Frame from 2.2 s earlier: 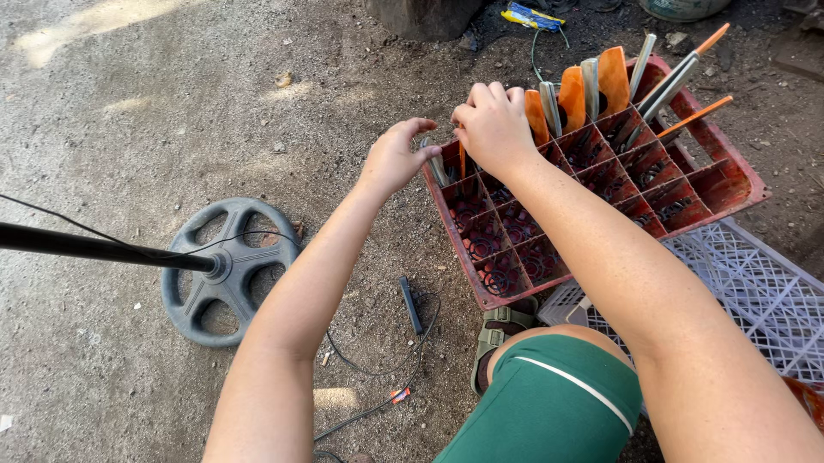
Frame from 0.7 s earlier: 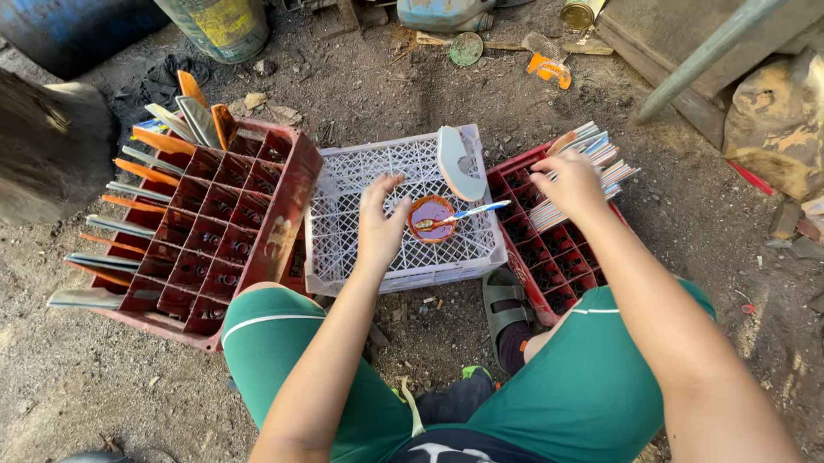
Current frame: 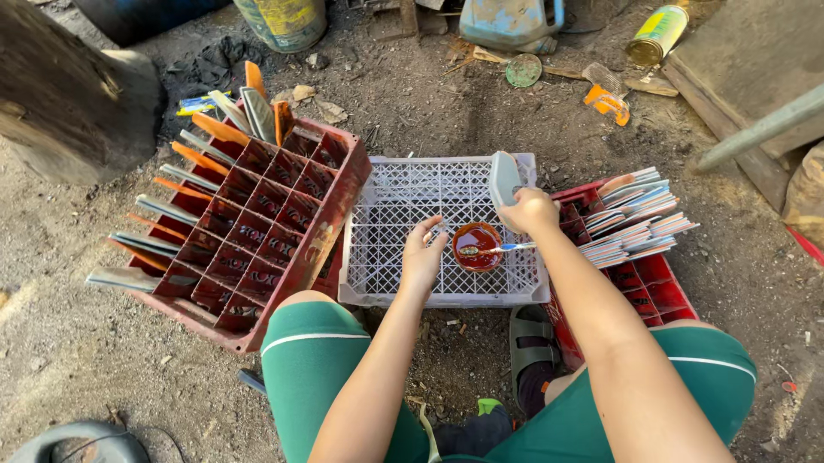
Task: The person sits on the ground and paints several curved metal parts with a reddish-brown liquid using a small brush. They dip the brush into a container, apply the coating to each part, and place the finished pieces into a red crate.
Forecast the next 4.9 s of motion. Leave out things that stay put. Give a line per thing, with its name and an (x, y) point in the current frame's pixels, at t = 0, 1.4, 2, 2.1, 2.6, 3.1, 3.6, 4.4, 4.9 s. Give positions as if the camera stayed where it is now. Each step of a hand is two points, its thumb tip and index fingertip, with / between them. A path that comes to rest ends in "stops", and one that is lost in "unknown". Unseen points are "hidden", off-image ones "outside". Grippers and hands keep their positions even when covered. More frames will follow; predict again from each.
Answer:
gray curved metal part: (505, 180) (399, 236) (444, 263) (460, 278) (517, 252) (524, 259) (522, 265) (460, 233) (463, 240)
curved piece with pink and pale gray sides: hidden (355, 234) (409, 232) (427, 234) (416, 260) stops
left hand: (444, 234)/(440, 219) (361, 235)/(369, 238) (415, 227)/(402, 208) (431, 225)/(406, 198) (499, 298)/(500, 243) (491, 301)/(489, 259) (494, 310)/(485, 263) (450, 281)/(437, 249) (451, 286)/(439, 257)
right hand: (502, 211)/(515, 202) (403, 264)/(416, 247) (451, 278)/(445, 237) (473, 246)/(463, 229) (536, 197)/(509, 208) (544, 189)/(525, 207) (536, 189)/(525, 214) (521, 258)/(521, 242) (501, 256)/(516, 248)

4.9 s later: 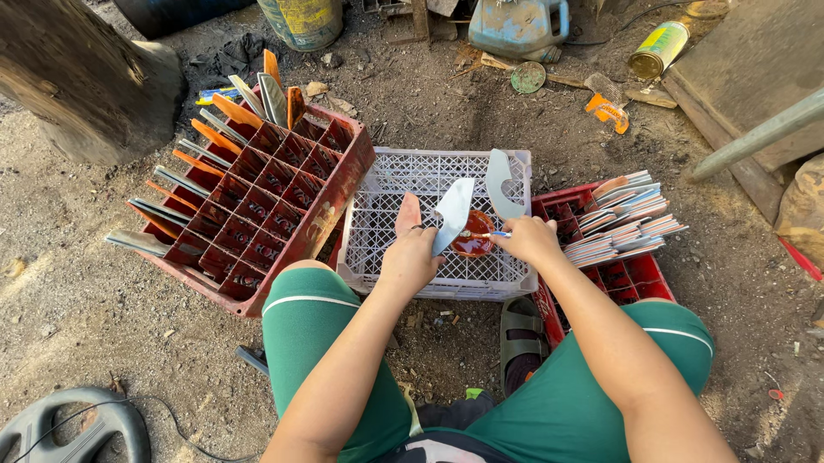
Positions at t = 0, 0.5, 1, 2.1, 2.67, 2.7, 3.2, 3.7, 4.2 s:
gray curved metal part: (452, 213) (450, 213) (430, 202) (430, 204) (430, 200) (431, 199) (450, 206) (461, 213) (459, 208)
blue and white toothbrush: (489, 234) (493, 228) (511, 207) (493, 206) (505, 196) (504, 205) (496, 219) (532, 190) (499, 218)
left hand: (442, 262)/(432, 235) (442, 260)/(432, 231) (425, 251)/(411, 202) (423, 250)/(402, 196) (427, 251)/(411, 225) (426, 251)/(411, 225) (429, 248)/(428, 224) (434, 249)/(436, 234) (433, 248)/(434, 220)
right hand: (493, 242)/(507, 236) (513, 232)/(514, 226) (539, 223)/(541, 213) (530, 226)/(525, 215) (535, 224)/(534, 213) (535, 224)/(533, 214) (518, 234)/(516, 224) (555, 208)/(557, 195) (517, 234)/(514, 218)

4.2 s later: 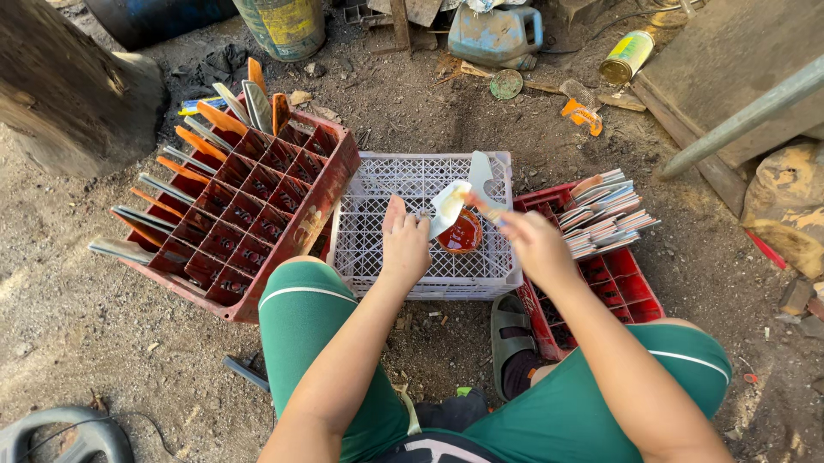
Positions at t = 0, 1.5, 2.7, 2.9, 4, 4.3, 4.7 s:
blue and white toothbrush: (487, 210) (480, 220) (502, 205) (506, 201) (471, 238) (491, 212) (479, 229)
left hand: (423, 246)/(423, 220) (426, 255)/(436, 225) (431, 254)/(434, 226) (431, 255)/(440, 223) (423, 251)/(424, 224) (428, 253)/(433, 223) (430, 255)/(430, 230)
right hand: (503, 229)/(500, 214) (491, 234)/(486, 223) (518, 222)/(512, 209) (527, 218)/(517, 204) (485, 250)/(478, 237) (504, 228)/(500, 215) (496, 243)/(486, 232)

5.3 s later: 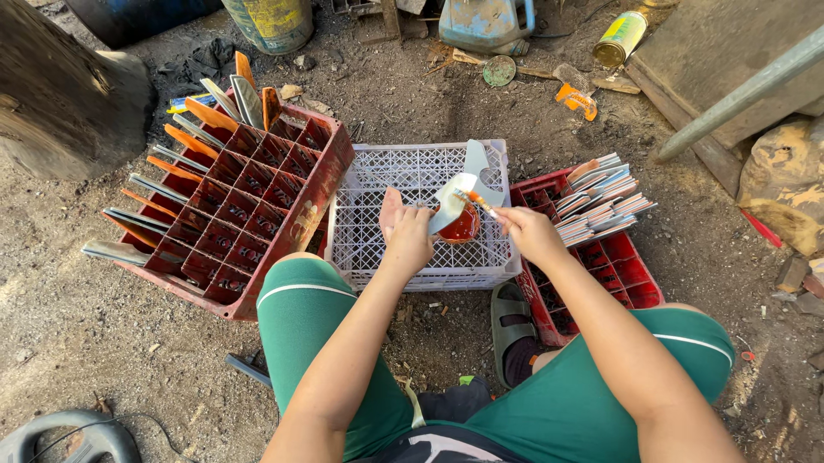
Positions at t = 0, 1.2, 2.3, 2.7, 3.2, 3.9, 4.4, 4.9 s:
gray curved metal part: (451, 202) (440, 195) (443, 212) (431, 204) (442, 202) (433, 201) (425, 200) (435, 205)
blue and white toothbrush: (485, 206) (508, 205) (490, 190) (477, 208) (518, 183) (482, 203) (489, 206) (460, 220)
left hand: (432, 240)/(429, 215) (432, 219)/(432, 217) (422, 214)/(446, 216) (410, 209)/(438, 216) (417, 214)/(447, 219) (408, 210)/(437, 214) (404, 209)/(433, 215) (402, 208)/(438, 222)
right hand: (507, 219)/(495, 207) (522, 209)/(506, 204) (495, 210)/(495, 202) (492, 222)/(491, 211) (532, 193)/(522, 190) (491, 220)/(489, 208) (505, 218)/(502, 207) (471, 233)/(469, 220)

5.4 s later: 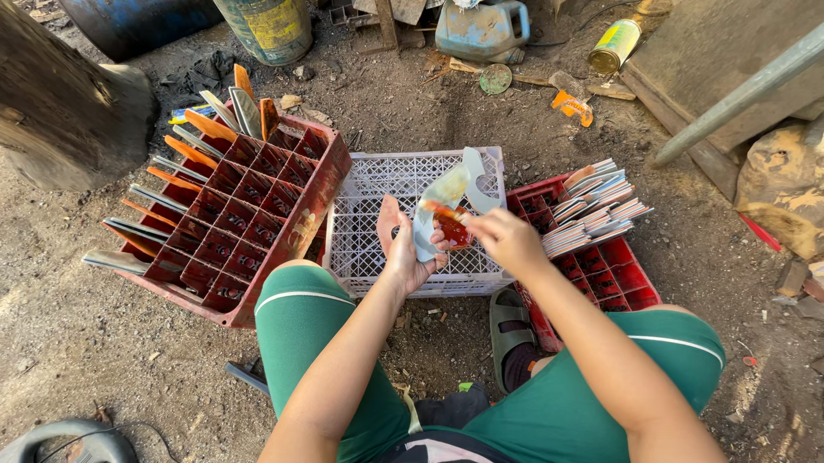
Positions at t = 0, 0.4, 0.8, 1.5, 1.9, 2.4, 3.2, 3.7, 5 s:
gray curved metal part: (431, 207) (422, 207) (436, 209) (429, 197) (445, 198) (471, 233) (445, 208) (449, 212) (449, 218)
blue and white toothbrush: (457, 216) (460, 220) (451, 221) (495, 204) (515, 188) (512, 183) (469, 233) (469, 234) (473, 245)
left hand: (400, 210)/(435, 226) (390, 211)/(427, 224) (403, 211)/(438, 226) (417, 216)/(458, 211) (441, 237)/(409, 198) (429, 248)/(455, 209) (418, 248)/(418, 216) (422, 254)/(426, 214) (411, 254)/(420, 225)
right hand: (473, 234)/(470, 222) (475, 231)/(474, 220) (463, 238)/(461, 227) (473, 229)/(471, 231) (493, 218)/(493, 221) (509, 213)/(505, 217) (479, 243)/(487, 241) (488, 240)/(493, 236) (487, 246)/(490, 258)

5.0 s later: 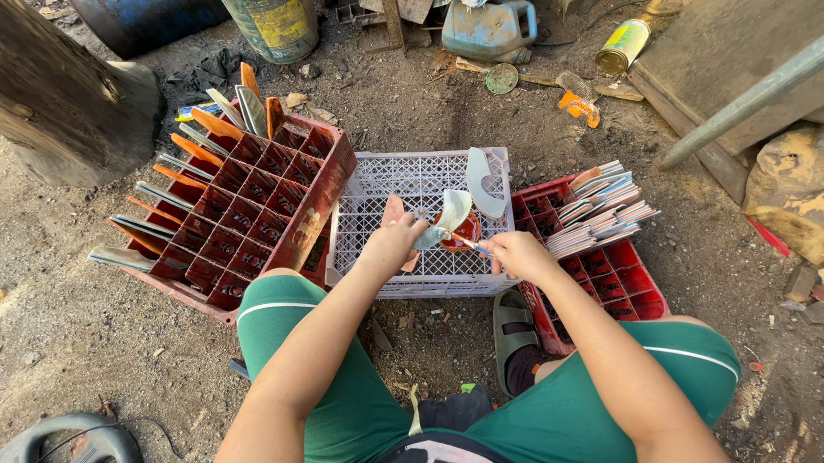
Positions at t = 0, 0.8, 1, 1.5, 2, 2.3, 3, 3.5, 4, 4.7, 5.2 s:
gray curved metal part: (448, 217) (448, 222) (452, 227) (443, 217) (442, 219) (429, 218) (433, 225) (432, 227) (439, 231) (430, 227) (429, 226)
blue and white toothbrush: (472, 244) (474, 229) (487, 214) (472, 240) (486, 225) (510, 191) (468, 225) (482, 214) (481, 210) (494, 205) (476, 217)
left hand: (410, 253)/(419, 223) (413, 254)/(424, 224) (411, 258)/(428, 226) (409, 255)/(417, 225) (406, 256)/(415, 223) (436, 240)/(433, 223) (417, 237)/(442, 231) (419, 240)/(441, 233) (424, 244)/(448, 239) (415, 239)/(437, 234) (413, 239)/(436, 234)
right hand: (486, 245)/(489, 258) (492, 235)/(508, 233) (498, 223)/(512, 219) (483, 248)/(499, 245) (500, 231)/(512, 225) (520, 202)/(524, 204) (479, 230)/(484, 225) (484, 227)/(488, 227) (485, 221)/(491, 223) (504, 211)/(500, 223) (485, 228)/(491, 223)

